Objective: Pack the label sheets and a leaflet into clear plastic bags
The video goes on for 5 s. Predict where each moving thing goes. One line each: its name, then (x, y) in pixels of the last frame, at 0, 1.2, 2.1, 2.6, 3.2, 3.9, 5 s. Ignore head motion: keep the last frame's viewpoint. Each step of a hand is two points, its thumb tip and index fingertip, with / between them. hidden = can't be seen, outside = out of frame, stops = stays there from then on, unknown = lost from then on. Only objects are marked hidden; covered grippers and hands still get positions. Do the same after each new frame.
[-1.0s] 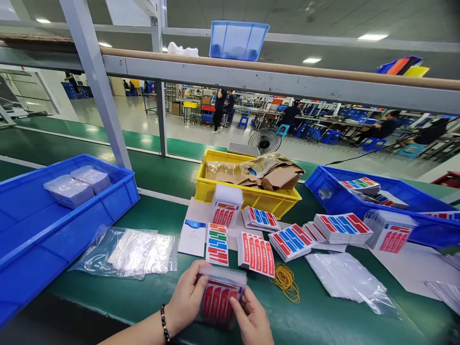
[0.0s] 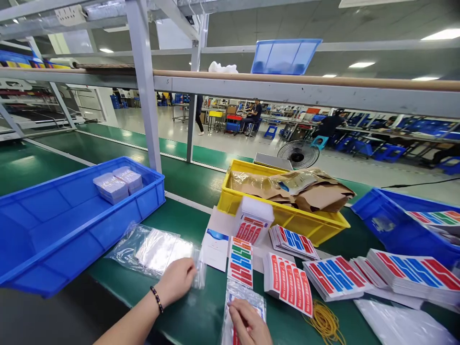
clear plastic bag: (187, 266) (218, 309) (211, 295) (209, 299) (210, 310) (229, 312) (262, 341)
white and blue leaflet: (215, 249) (215, 249) (215, 249) (216, 245) (214, 247) (207, 306) (211, 326)
multicoloured label sheet: (241, 262) (241, 262) (241, 262) (241, 262) (241, 262) (238, 258) (240, 284)
left hand: (193, 270)/(191, 276) (223, 306)/(214, 316) (199, 295)/(197, 301) (208, 282)/(208, 294) (212, 292)/(211, 306) (207, 290)/(213, 291) (211, 277)/(233, 304)
right hand: (227, 306)/(220, 299) (236, 298)/(236, 311) (222, 276)/(217, 270) (224, 263)/(220, 264) (218, 266)/(221, 265) (241, 256)/(237, 253) (250, 253)/(247, 256)

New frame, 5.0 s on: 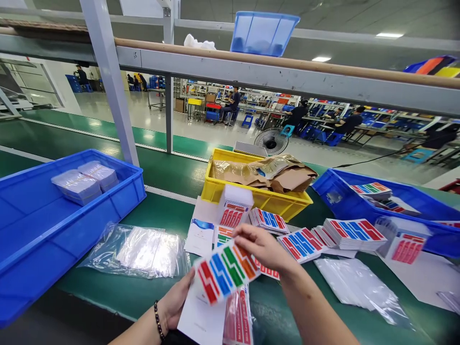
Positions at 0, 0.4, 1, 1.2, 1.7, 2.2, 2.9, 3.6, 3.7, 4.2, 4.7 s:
clear plastic bag: (245, 318) (257, 326) (260, 315) (258, 311) (249, 283) hidden hidden (232, 295) (233, 298) (241, 296) (240, 297)
multicoloured label sheet: (226, 271) (222, 316) (224, 302) (222, 302) (219, 324) (221, 328) (224, 335) hidden hidden hidden hidden
red label sheet: (267, 268) (267, 268) (272, 256) (274, 266) (229, 292) (226, 292) (227, 301) (258, 274) (256, 277) (246, 292) (245, 294)
left hand: (199, 268)/(221, 288) (221, 294)/(226, 303) (219, 280)/(224, 286) (217, 278)/(223, 285) (223, 284)/(228, 287) (224, 286)/(230, 294) (226, 291)/(231, 293) (222, 296)/(229, 298) stops
right hand: (234, 240)/(232, 242) (218, 277)/(210, 262) (282, 256)/(283, 265) (281, 264)/(280, 274) (236, 286)/(241, 303) (235, 283)/(236, 292) (239, 286)/(238, 274) (273, 271)/(266, 262) (270, 273)/(262, 264) (251, 308)/(246, 295) (256, 305)/(250, 308)

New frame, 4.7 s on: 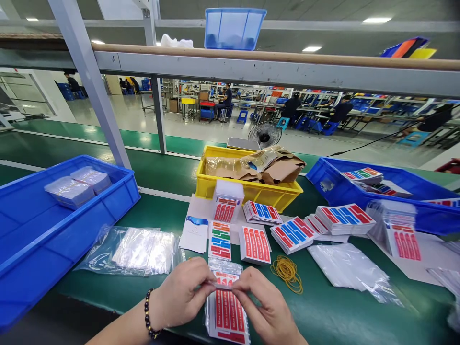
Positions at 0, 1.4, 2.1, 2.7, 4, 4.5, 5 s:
clear plastic bag: (225, 285) (213, 294) (197, 288) stops
red label sheet: (225, 281) (218, 299) (209, 300) stops
clear plastic bag: (162, 252) (165, 250) (202, 267) (197, 266) (198, 284) (192, 280) (185, 295)
left hand: (210, 285)/(216, 285) (178, 260)/(167, 264) (204, 274)/(193, 291) (207, 272)/(204, 288) (209, 296)/(192, 302) (195, 272)/(189, 282) (178, 299)/(172, 301)
right hand: (240, 292)/(235, 294) (228, 268)/(225, 261) (213, 273)/(206, 258) (212, 278)/(206, 283) unknown

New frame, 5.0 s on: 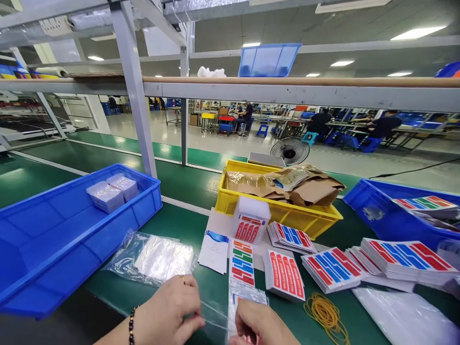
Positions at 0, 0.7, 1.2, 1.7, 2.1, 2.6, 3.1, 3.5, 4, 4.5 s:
clear plastic bag: (216, 318) (211, 319) (231, 318) (234, 324) (237, 330) (238, 333) (261, 339) (280, 344) hidden hidden
white and blue leaflet: (214, 251) (215, 246) (206, 307) (206, 314) (208, 319) (209, 320) (216, 333) (222, 307) hidden hidden
multicoloured label sheet: (242, 263) (242, 263) (241, 263) (241, 263) (242, 264) (243, 264) (240, 296) (246, 329) (245, 333) (238, 326)
left hand: (203, 321)/(197, 322) (197, 276)/(207, 293) (205, 292)/(213, 292) (206, 305)/(217, 306) (208, 309)/(220, 308) (210, 309)/(220, 307) (214, 284)/(237, 304) (232, 298)/(248, 314) (243, 316)/(247, 323) (236, 307)/(240, 312)
right hand: (230, 337)/(240, 336) (224, 270)/(219, 268) (246, 249)/(241, 246) (245, 246)/(244, 245) (245, 245)/(246, 242) (250, 242)/(250, 246) (248, 264)/(243, 270) (258, 290)/(252, 288) (275, 268)/(288, 269) (287, 273)/(301, 272)

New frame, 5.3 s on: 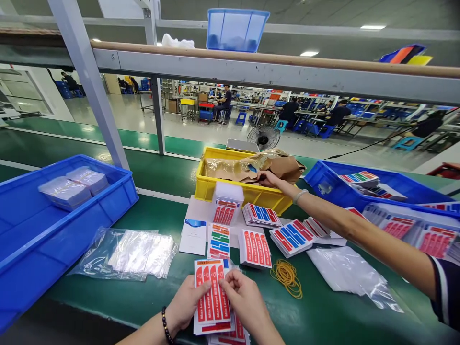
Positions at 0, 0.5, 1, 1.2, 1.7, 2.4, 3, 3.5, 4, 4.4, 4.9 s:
clear plastic bag: hidden hidden (220, 288) (220, 293) (226, 283) (226, 295) (226, 309) (226, 311) (223, 305) stops
red label sheet: (213, 293) (213, 294) (251, 255) (235, 261) (226, 281) (226, 293) (226, 301) (226, 311) (222, 308) stops
clear plastic bag: hidden hidden hidden hidden hidden hidden (160, 255) (160, 255) (161, 254) (174, 267) (187, 271)
clear plastic bag: hidden hidden hidden hidden hidden hidden hidden hidden hidden (166, 266) (161, 276)
left hand: (212, 281)/(218, 284) (213, 285)/(219, 284) (210, 296)/(212, 299) (210, 295)/(217, 297) (207, 291)/(217, 292) (205, 299)/(210, 303) (219, 318)/(219, 324) (191, 267)/(195, 261) (162, 260)/(159, 260) (181, 263)/(178, 272) (200, 269)/(198, 287)
right hand: (221, 278)/(225, 286) (223, 273)/(228, 276) (266, 258)/(262, 251) (253, 260)/(248, 251) (237, 290)/(233, 276) (240, 309)/(232, 292) (234, 319)/(231, 325) (232, 273)/(229, 277) (203, 312)/(207, 273) (201, 286)/(197, 274) (206, 285)/(197, 268)

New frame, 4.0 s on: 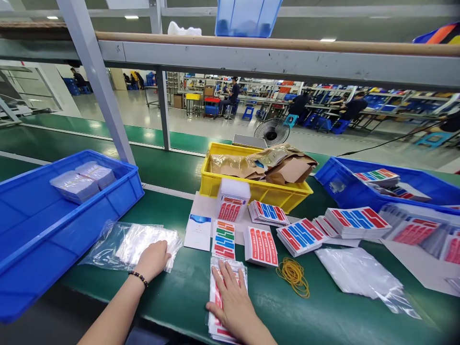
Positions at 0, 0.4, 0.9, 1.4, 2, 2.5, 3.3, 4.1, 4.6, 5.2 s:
clear plastic bag: (167, 248) (179, 262) (192, 266) (198, 271) (204, 276) (196, 288) (186, 300) (206, 298) (210, 300) (241, 312)
clear plastic bag: hidden (172, 260) (168, 276) stops
white and blue leaflet: (198, 232) (198, 232) (198, 232) (198, 232) (198, 232) (198, 232) (198, 227) (187, 292) (190, 294) (200, 266)
multicoloured label sheet: (224, 240) (224, 240) (224, 240) (224, 240) (224, 240) (224, 240) (224, 240) (224, 241) (225, 221) (211, 302)
left hand: (168, 254)/(165, 254) (186, 258)/(183, 266) (206, 265)/(203, 282) (210, 278)/(205, 291) (205, 277)/(200, 290) (190, 287)/(187, 289) (187, 268)/(192, 277) (187, 281)/(197, 278) (192, 283)/(200, 280) (209, 275)/(219, 282)
right hand: (207, 306)/(212, 269) (206, 281)/(202, 269) (211, 281)/(203, 263) (214, 278)/(215, 288) (212, 285)/(211, 272) (213, 295)/(217, 302) (204, 241)/(201, 240) (229, 229)/(230, 227) (238, 217)/(237, 221) (258, 248)/(259, 250)

